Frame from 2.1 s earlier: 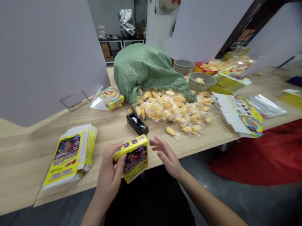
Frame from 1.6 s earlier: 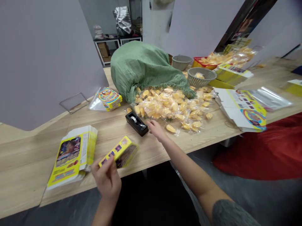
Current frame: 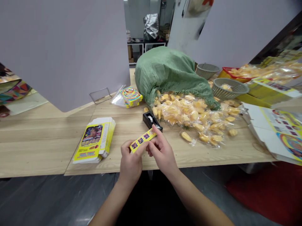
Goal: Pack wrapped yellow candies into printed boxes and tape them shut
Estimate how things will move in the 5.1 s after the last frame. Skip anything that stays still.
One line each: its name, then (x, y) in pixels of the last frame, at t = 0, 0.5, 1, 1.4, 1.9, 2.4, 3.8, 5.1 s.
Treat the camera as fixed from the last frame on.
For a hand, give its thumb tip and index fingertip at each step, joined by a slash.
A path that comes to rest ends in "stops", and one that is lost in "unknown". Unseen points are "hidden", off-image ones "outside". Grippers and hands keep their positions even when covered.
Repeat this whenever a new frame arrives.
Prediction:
yellow printed candy box: (143, 141) (143, 144) (136, 146) (137, 148) (137, 148) (137, 148) (133, 149) (130, 148)
wrapped yellow candy: (187, 136) (187, 136) (185, 134) (180, 145) (171, 138) (179, 140) (158, 154) hidden
wrapped yellow candy: hidden hidden hidden hidden (201, 140) (195, 142) (177, 144) (177, 144)
left hand: (138, 149)/(146, 143) (122, 144)/(122, 133) (140, 156)/(140, 147) (178, 152)/(181, 142) (180, 138)/(174, 138) (190, 143)/(182, 138) (139, 162)/(140, 140) (139, 159)/(140, 139)
right hand: (148, 142)/(152, 125) (151, 145)/(152, 135) (180, 140)/(179, 134) (195, 131)/(200, 123) (203, 133)/(195, 134) (197, 136)/(192, 143) (157, 159)/(155, 148) (142, 143)/(138, 147)

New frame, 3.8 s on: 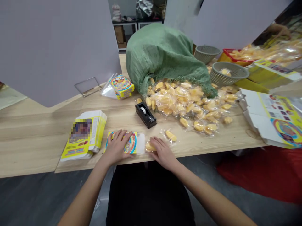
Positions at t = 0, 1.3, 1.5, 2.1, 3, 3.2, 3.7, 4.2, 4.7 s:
yellow printed candy box: (124, 143) (121, 142) (123, 142) (125, 142) (125, 142) (124, 142) (124, 142) (123, 142) (123, 150)
wrapped yellow candy: (171, 136) (171, 136) (171, 136) (166, 143) (159, 144) (155, 142) (142, 138) (140, 140) hidden
wrapped yellow candy: (184, 122) (184, 122) (184, 122) (175, 128) (160, 139) hidden hidden hidden hidden
left hand: (132, 155)/(132, 133) (132, 153)/(132, 133) (132, 153)/(131, 133) (163, 152)/(165, 141) (134, 142)/(133, 135) (131, 142)/(129, 133) (132, 154)/(131, 133) (133, 154)/(130, 133) (130, 148)/(130, 132)
right hand: (150, 151)/(148, 140) (133, 137)/(130, 141) (144, 132)/(143, 134) (178, 130)/(175, 125) (157, 147)/(163, 134) (155, 149)/(154, 137) (147, 143)/(141, 136) (145, 142)/(141, 135) (131, 143)/(129, 142)

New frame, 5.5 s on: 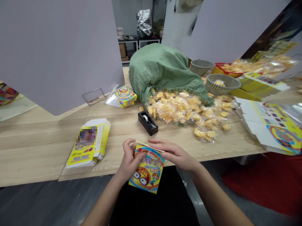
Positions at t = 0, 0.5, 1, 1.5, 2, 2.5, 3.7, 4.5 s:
yellow printed candy box: (147, 168) (146, 166) (146, 171) (142, 152) (136, 140) (137, 139) (133, 139) (125, 92)
left hand: (144, 152)/(136, 144) (146, 157)/(136, 140) (143, 154)/(143, 147) (134, 149)/(134, 144) (130, 144)/(132, 139) (130, 142)/(132, 138) (126, 145)/(122, 134) (89, 149)/(95, 140)
right hand: (159, 150)/(149, 147) (152, 149)/(143, 144) (157, 152)/(148, 144) (160, 146)/(156, 136) (152, 123)/(153, 125) unknown

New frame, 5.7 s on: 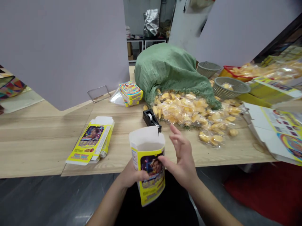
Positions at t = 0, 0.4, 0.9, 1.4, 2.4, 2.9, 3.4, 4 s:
yellow printed candy box: (149, 168) (155, 163) (153, 184) (149, 177) (152, 177) (143, 139) (140, 141) (143, 137)
left hand: (146, 180)/(160, 157) (150, 156)/(139, 138) (150, 158)/(146, 150) (151, 156)/(141, 144) (146, 150)/(146, 143) (139, 146)/(141, 142) (133, 141)/(137, 136) (138, 145)/(145, 138)
right hand: (157, 160)/(164, 147) (163, 150)/(166, 145) (166, 149)/(159, 138) (161, 150)/(154, 142) (168, 149)/(163, 144) (157, 122)/(158, 124) (161, 129)/(158, 131) (148, 137)/(151, 124)

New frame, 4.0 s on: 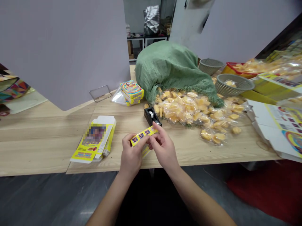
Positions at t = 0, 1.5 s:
yellow printed candy box: (144, 136) (136, 148)
left hand: (140, 144)/(146, 137) (187, 151)/(186, 140)
right hand: (149, 136)/(152, 123) (195, 145)/(191, 133)

